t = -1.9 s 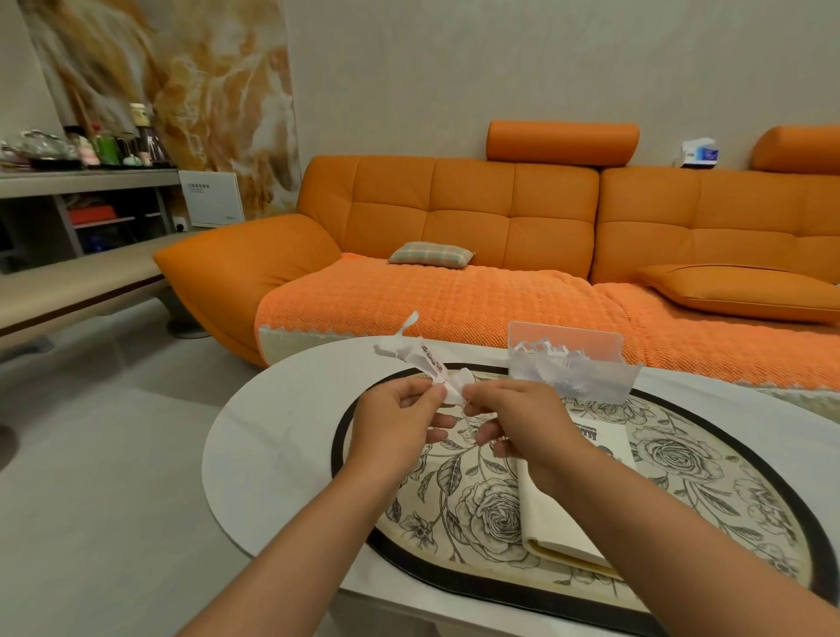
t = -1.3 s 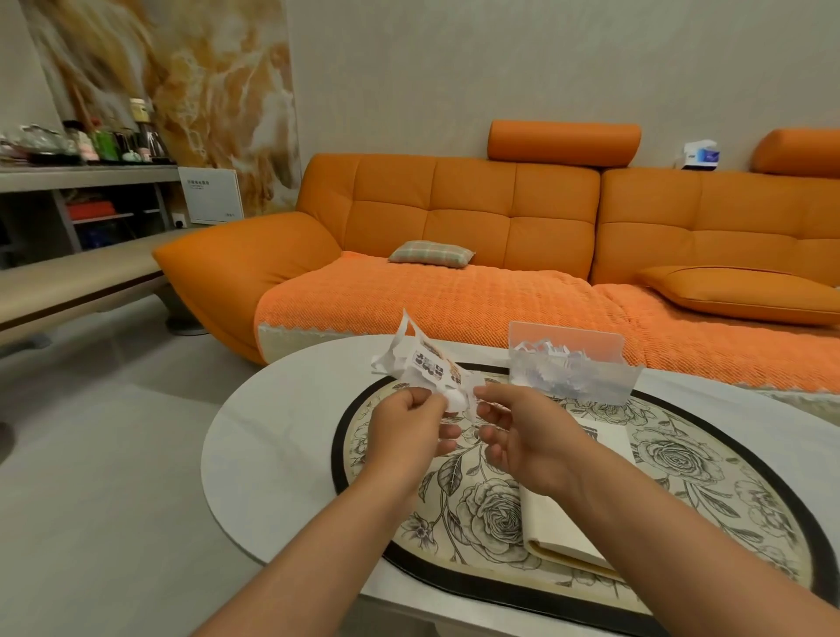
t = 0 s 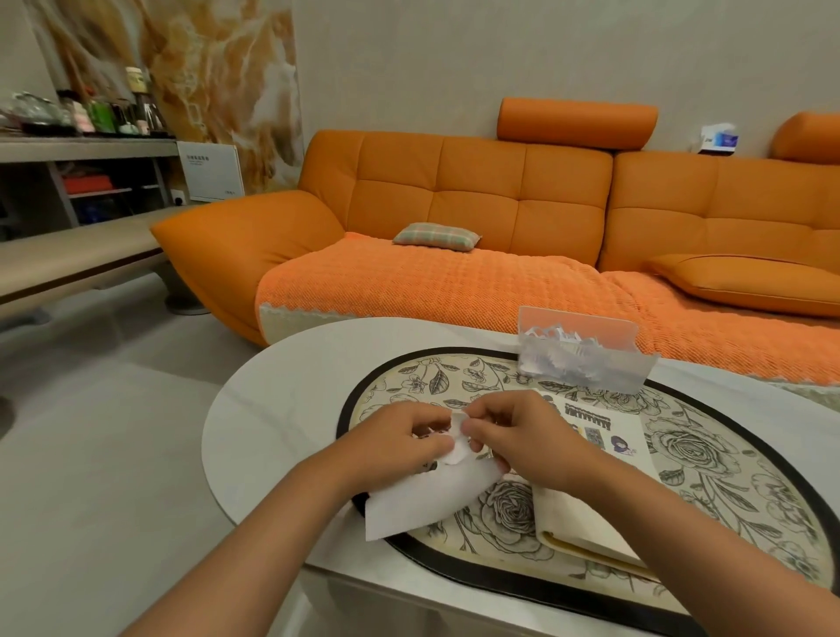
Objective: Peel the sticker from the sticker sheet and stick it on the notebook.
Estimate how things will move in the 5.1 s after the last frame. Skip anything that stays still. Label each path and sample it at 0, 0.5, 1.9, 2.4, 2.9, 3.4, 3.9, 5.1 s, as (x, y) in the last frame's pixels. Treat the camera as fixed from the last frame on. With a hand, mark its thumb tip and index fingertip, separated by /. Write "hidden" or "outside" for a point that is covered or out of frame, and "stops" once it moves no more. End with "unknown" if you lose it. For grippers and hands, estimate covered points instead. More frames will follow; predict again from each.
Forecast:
white sticker sheet: (433, 483) (427, 435) (445, 462) (481, 454) stops
small gray illustrated sticker: hidden hidden (486, 418) (519, 400) (581, 399) (575, 477) hidden hidden
left hand: (452, 436)/(477, 426) (455, 411)/(456, 378) (448, 377)/(455, 364) (508, 390)/(514, 402) (559, 399)/(565, 400) (552, 429)/(563, 428) (572, 467)/(572, 421) (567, 504)/(552, 488)
right hand: (461, 419)/(459, 437) (455, 412)/(452, 417) (494, 424)/(480, 376) (524, 398)/(525, 382) (588, 389)/(587, 406) (566, 470)/(585, 486) (555, 469)/(576, 446) (592, 516)/(579, 501)

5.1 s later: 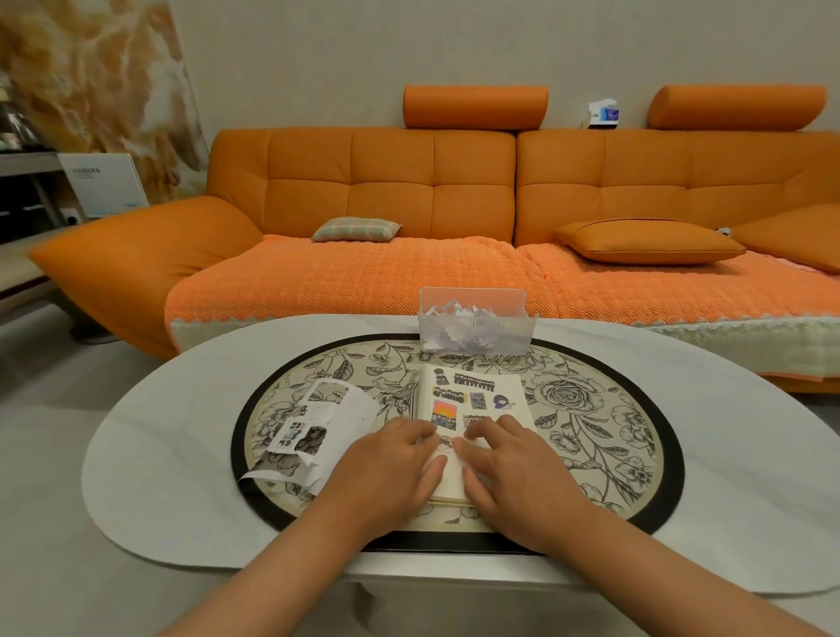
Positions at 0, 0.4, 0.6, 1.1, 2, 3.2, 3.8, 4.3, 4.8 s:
white sticker sheet: (311, 435) (311, 435) (311, 435) (311, 435) (252, 426) (235, 374) (216, 348) (192, 344) (227, 368)
left hand: (440, 460)/(436, 450) (449, 469)/(459, 454) (444, 461)/(446, 455) (431, 443)/(438, 411) (295, 435)/(299, 410) (272, 378)/(293, 379) (290, 371)/(307, 367) (296, 365)/(313, 369) (291, 363)/(315, 361)
right hand: (464, 467)/(460, 457) (461, 466)/(449, 437) (465, 468)/(456, 452) (451, 442)/(443, 423) (290, 438)/(295, 422) (334, 372)/(336, 374) (301, 375)/(299, 371) (309, 367)/(301, 374) (305, 360)/(302, 366)

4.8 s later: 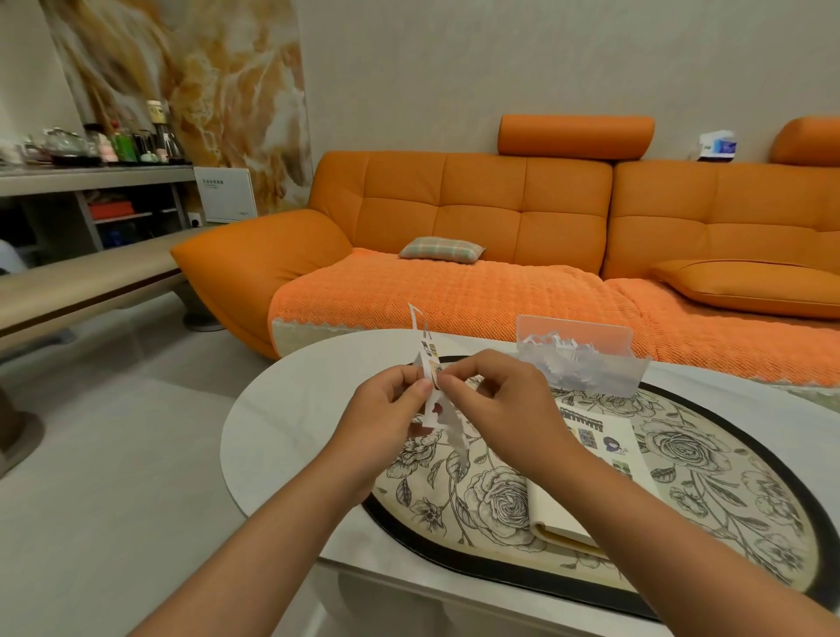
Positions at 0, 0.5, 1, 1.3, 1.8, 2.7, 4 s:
white sticker sheet: (432, 384) (431, 387) (433, 379) (437, 372) (431, 373) (442, 392) (371, 422)
dark rectangular picture sticker: hidden hidden hidden hidden hidden (446, 377) (503, 377)
left hand: (425, 379)/(447, 379) (424, 377)/(446, 378) (423, 375)/(445, 377) (423, 375)/(445, 378) (422, 373)/(442, 369) (429, 379)/(439, 381) (492, 378)/(491, 372)
right hand: (443, 378)/(440, 383) (444, 377)/(439, 382) (440, 377)/(439, 383) (440, 377)/(439, 382) (446, 365)/(441, 376) (452, 364)/(446, 387) (507, 380)/(504, 381)

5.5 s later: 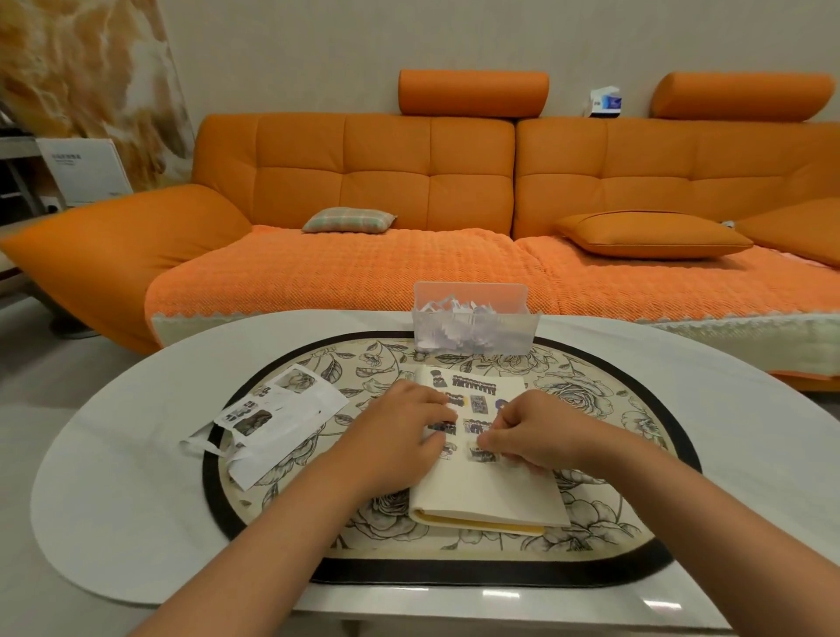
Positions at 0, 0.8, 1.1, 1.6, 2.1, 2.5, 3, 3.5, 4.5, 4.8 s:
white sticker sheet: (269, 422) (269, 422) (269, 422) (269, 422) (269, 422) (269, 422) (269, 422) (307, 419) (349, 404) (342, 393)
left hand: (444, 425)/(462, 406) (476, 473)/(486, 433) (481, 484)/(474, 440) (473, 493)/(475, 461) (488, 488)/(487, 442) (473, 467)/(482, 460) (373, 402)/(382, 376) (264, 433)/(257, 397) (266, 375)/(280, 385) (274, 362)/(301, 377)
right hand: (477, 438)/(500, 457) (485, 466)/(477, 451) (490, 486)/(488, 463) (490, 489)/(485, 464) (494, 493)/(484, 442) (507, 504)/(499, 477) (399, 412)/(394, 397) (276, 430)/(278, 379) (332, 365)/(307, 365) (278, 378)/(278, 369)

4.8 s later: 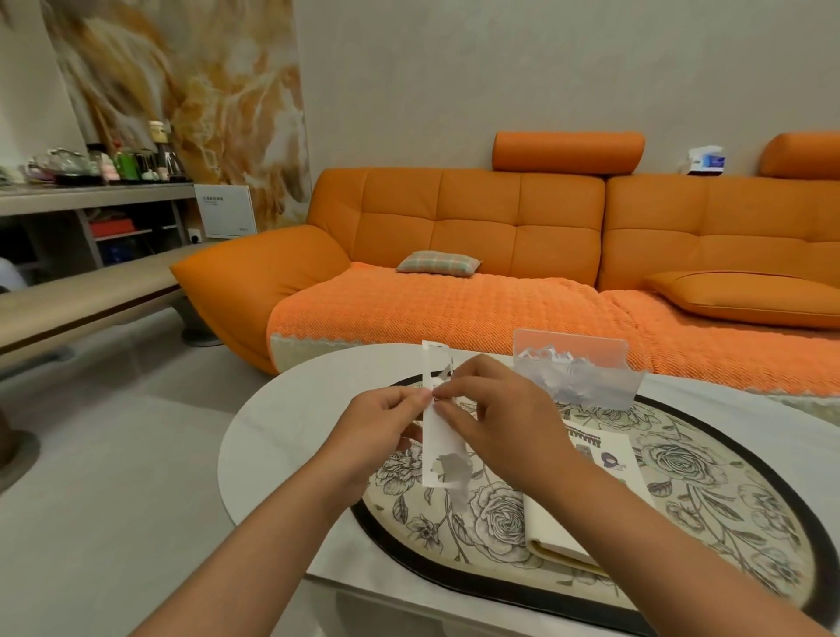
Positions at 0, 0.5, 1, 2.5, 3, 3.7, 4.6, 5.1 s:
white sticker sheet: (442, 423) (437, 427) (433, 422) (454, 433) (435, 386) (453, 370) (419, 444) (419, 437)
left hand: (426, 388)/(444, 403) (435, 388)/(447, 387) (435, 389)/(445, 390) (437, 379)/(454, 393) (436, 379)/(447, 392) (418, 348)/(399, 317) (399, 423)/(410, 381) (410, 403)/(423, 377)
right hand: (435, 402)/(432, 394) (446, 391)/(446, 392) (445, 388)/(441, 389) (453, 386)/(453, 393) (452, 376)/(455, 382) (472, 401)/(462, 383) (468, 378)/(455, 368) (474, 406)/(442, 384)

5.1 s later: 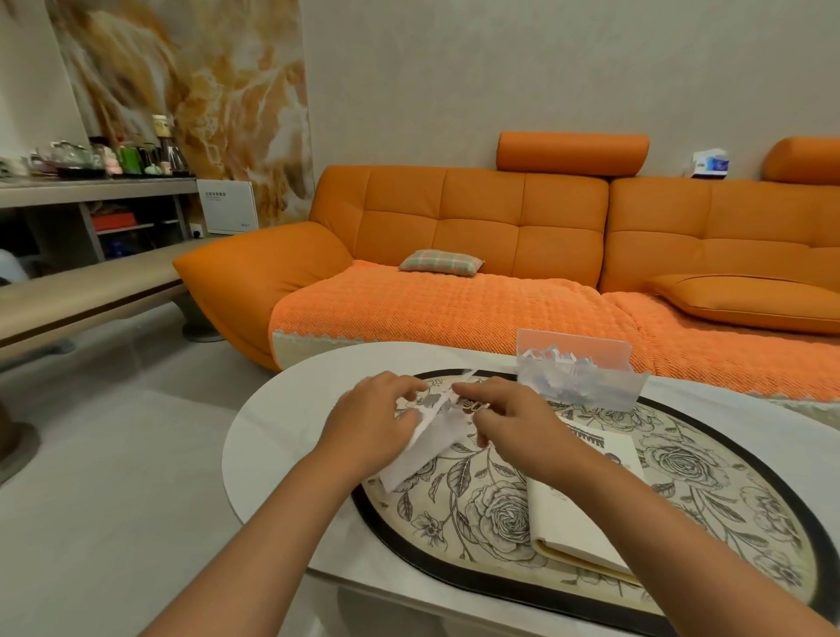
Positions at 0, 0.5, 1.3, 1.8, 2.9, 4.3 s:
white sticker sheet: (428, 435) (453, 459) (518, 455) stops
small black-and-white lettered sticker: (470, 405) (502, 392) (542, 409) (555, 403) (573, 406) (589, 401)
left hand: (416, 401)/(429, 375) (449, 445)/(468, 402) (537, 404)/(543, 405) (571, 406)/(569, 409) (579, 410)/(585, 411) (589, 399)/(593, 414)
right hand: (480, 405)/(449, 383) (490, 398)/(492, 387) (550, 416)/(548, 423) (578, 410)/(574, 418) (592, 404)/(588, 423) (593, 400)/(587, 410)

